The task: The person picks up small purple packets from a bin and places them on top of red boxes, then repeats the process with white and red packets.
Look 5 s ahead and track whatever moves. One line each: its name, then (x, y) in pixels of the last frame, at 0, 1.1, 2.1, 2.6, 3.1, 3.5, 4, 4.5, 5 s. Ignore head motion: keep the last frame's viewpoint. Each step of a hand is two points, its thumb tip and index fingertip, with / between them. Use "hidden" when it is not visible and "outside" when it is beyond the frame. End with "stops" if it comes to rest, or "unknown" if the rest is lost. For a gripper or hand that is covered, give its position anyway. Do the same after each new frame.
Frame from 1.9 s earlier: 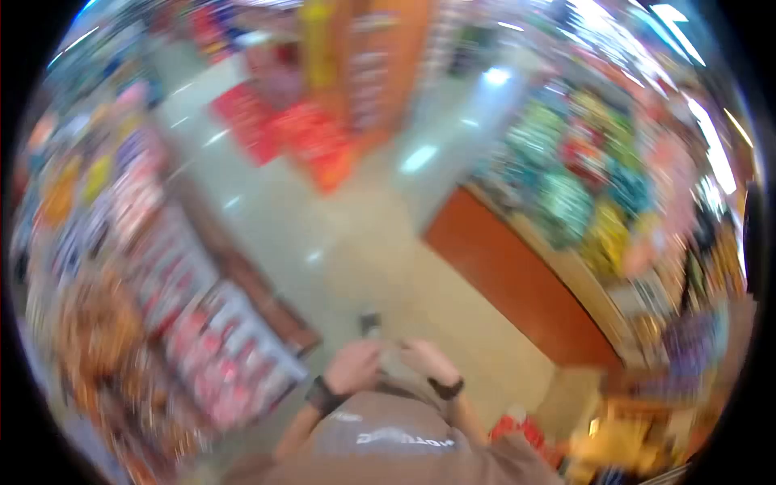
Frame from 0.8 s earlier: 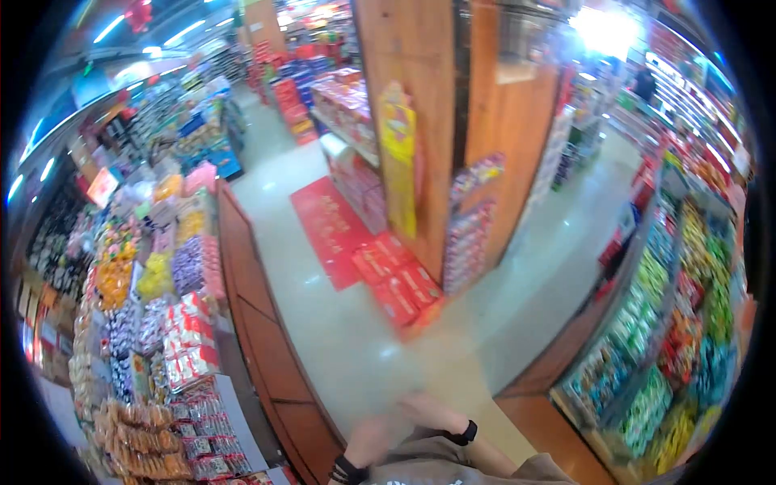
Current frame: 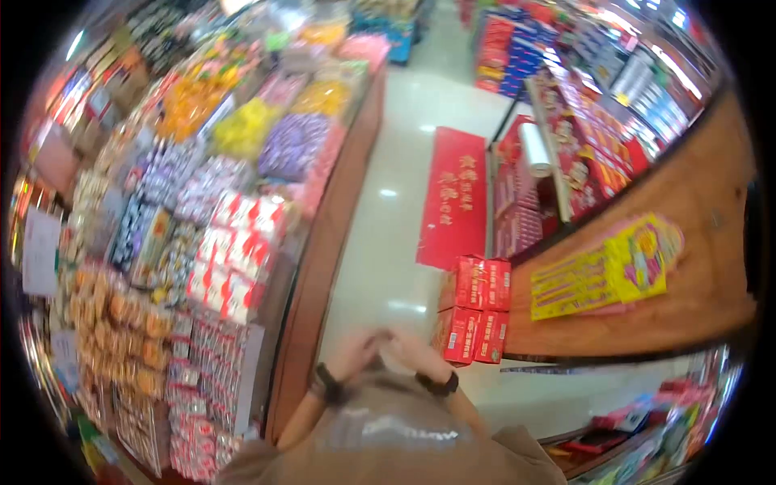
small purple packet: hidden hidden (313, 120) (410, 83) (504, 100) (552, 124) (595, 125) (601, 134) (599, 134)
left hand: (378, 342)/(382, 332) (334, 132)/(328, 130) (310, 120)/(298, 119) (409, 79)/(405, 73) (500, 96)/(503, 91) (549, 116)/(552, 116) (588, 119)/(594, 117) (595, 128)/(599, 127) (537, 142)/(539, 147)
right hand: (383, 340)/(380, 329) (352, 125)/(348, 122) (310, 112)/(312, 113) (414, 82)/(411, 86) (508, 98)/(508, 101) (555, 121)/(555, 123) (593, 120)/(601, 124) (594, 128)/(599, 130) (528, 137)/(531, 141)

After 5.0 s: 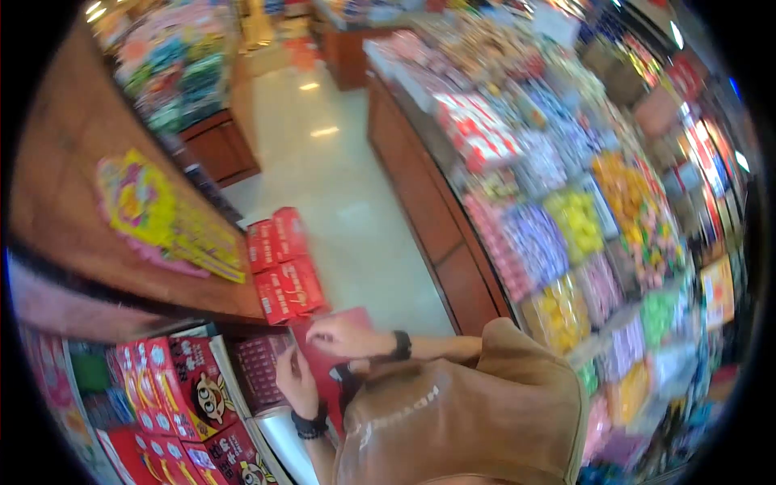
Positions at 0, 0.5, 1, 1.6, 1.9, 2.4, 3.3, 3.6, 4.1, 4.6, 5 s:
small purple packet: hidden hidden hidden (544, 237) (548, 233) (545, 244) (469, 359) (365, 405) (242, 412) (190, 450) (189, 456)
left hand: (298, 356)/(294, 347) (499, 301)/(503, 295) (539, 249)/(541, 243) (540, 242)/(539, 234) (544, 234)/(544, 229) (534, 243)/(535, 244) (471, 343)/(470, 352) (377, 392)/(377, 406) (261, 404)/(253, 425) (207, 445)/(199, 454) (196, 446)/(193, 456)
right hand: (317, 345)/(310, 341) (503, 290)/(500, 285) (539, 265)/(541, 261) (541, 245)/(544, 248) (548, 241)/(550, 243) (541, 250)/(539, 254) (468, 354)/(464, 357) (366, 399)/(368, 403) (246, 403)/(245, 408) (194, 439)/(180, 435) (188, 440)/(178, 438)

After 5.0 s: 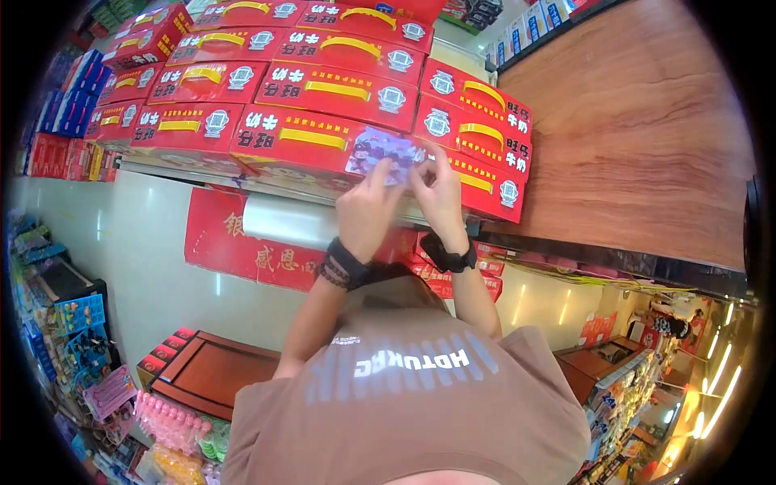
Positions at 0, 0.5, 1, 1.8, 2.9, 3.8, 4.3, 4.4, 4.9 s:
small purple packet: (395, 159) (400, 158) (411, 169) stops
small purple packet: hidden hidden hidden hidden hidden outside (388, 483) (400, 471) (474, 380)
left hand: (402, 184)/(390, 161) (398, 214)/(386, 197) (367, 317)/(350, 304) (363, 474)/(353, 472) outside outside (382, 468)/(377, 462) (391, 458)/(386, 451) (444, 385)/(435, 375)
right hand: (412, 170)/(421, 147) (403, 172)/(410, 159) (416, 192)/(414, 187) (352, 464)/(348, 462) (349, 481)/(339, 484) outside (384, 470)/(389, 463) (394, 457)/(396, 450) (458, 365)/(454, 365)

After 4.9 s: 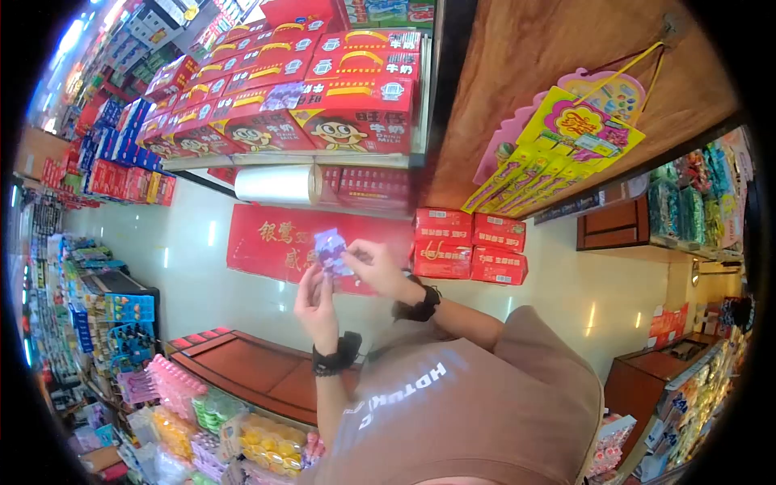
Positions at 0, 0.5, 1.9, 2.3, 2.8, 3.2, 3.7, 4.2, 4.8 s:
small purple packet: (332, 253) (317, 135) (303, 94) stops
small purple packet: hidden hidden hidden hidden hidden (346, 484) (339, 483) (307, 461) (283, 312)
left hand: (325, 279)/(315, 264) (305, 156)/(305, 150) (287, 274)/(286, 268) (277, 343)/(279, 338) (344, 470)/(339, 469) outside outside (316, 466)/(319, 460) (283, 333)/(275, 322)
right hand: (342, 255)/(342, 259) (328, 148)/(329, 131) (306, 108)/(310, 94) (276, 229)/(274, 222) (327, 452)/(324, 453) (337, 479)/(330, 480) (338, 479)/(334, 476) (311, 463)/(311, 458) (292, 316)/(293, 316)

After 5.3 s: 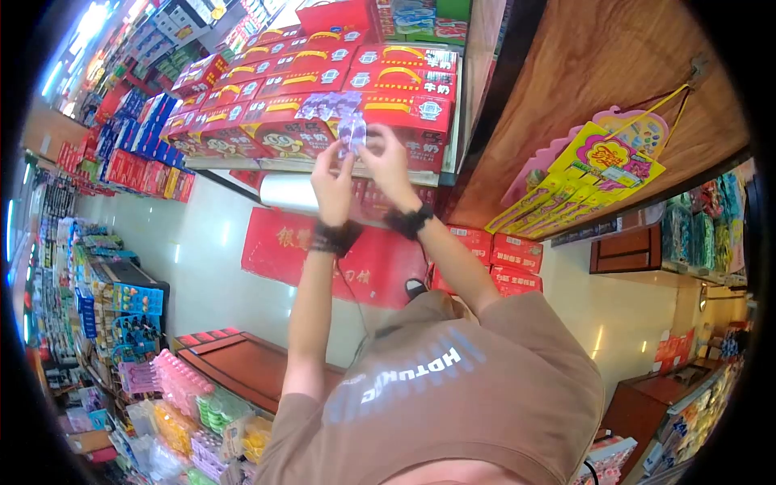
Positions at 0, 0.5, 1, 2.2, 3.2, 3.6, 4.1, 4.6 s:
small purple packet: (352, 133) (361, 106) (359, 105) hidden hidden hidden hidden (356, 106)
small purple packet: hidden hidden hidden hidden outside outside outside (300, 435)
left hand: (349, 157)/(342, 144) (354, 116)/(354, 109) (356, 159)/(349, 153) (304, 455)/(301, 452) outside outside outside (307, 434)/(301, 429)
right hand: (358, 145)/(367, 129) (363, 113)/(363, 103) (362, 112)/(365, 107) (306, 444)/(303, 440) (361, 484)/(352, 483) outside/(358, 484) (335, 484)/(330, 483) (312, 433)/(308, 426)

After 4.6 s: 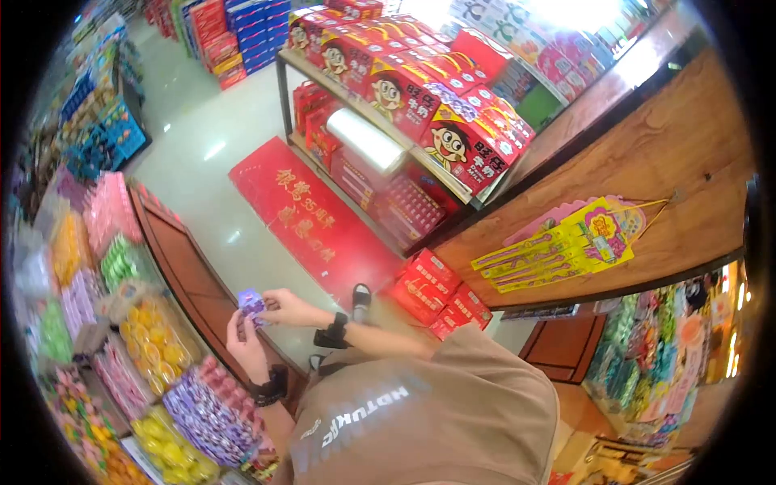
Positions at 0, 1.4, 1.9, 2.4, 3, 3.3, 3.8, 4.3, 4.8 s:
small purple packet: (252, 307) (475, 101) (473, 103) hidden hidden hidden hidden hidden hidden
small purple packet: hidden hidden hidden hidden hidden (192, 437) (189, 442) (202, 422) (203, 364)
left hand: (248, 319)/(242, 310) (459, 107)/(458, 102) (343, 237)/(342, 233) (227, 312)/(226, 307) (204, 445)/(198, 448) (197, 443)/(193, 445) (195, 447)/(191, 451) (209, 426)/(203, 419) (215, 372)/(213, 366)
right hand: (259, 317)/(256, 309) (469, 112)/(473, 107) (467, 121)/(465, 118) (258, 300)/(252, 298) (190, 434)/(184, 430) (187, 430)/(182, 429) (183, 435)/(181, 436) (199, 413)/(198, 413) (213, 357)/(214, 354)

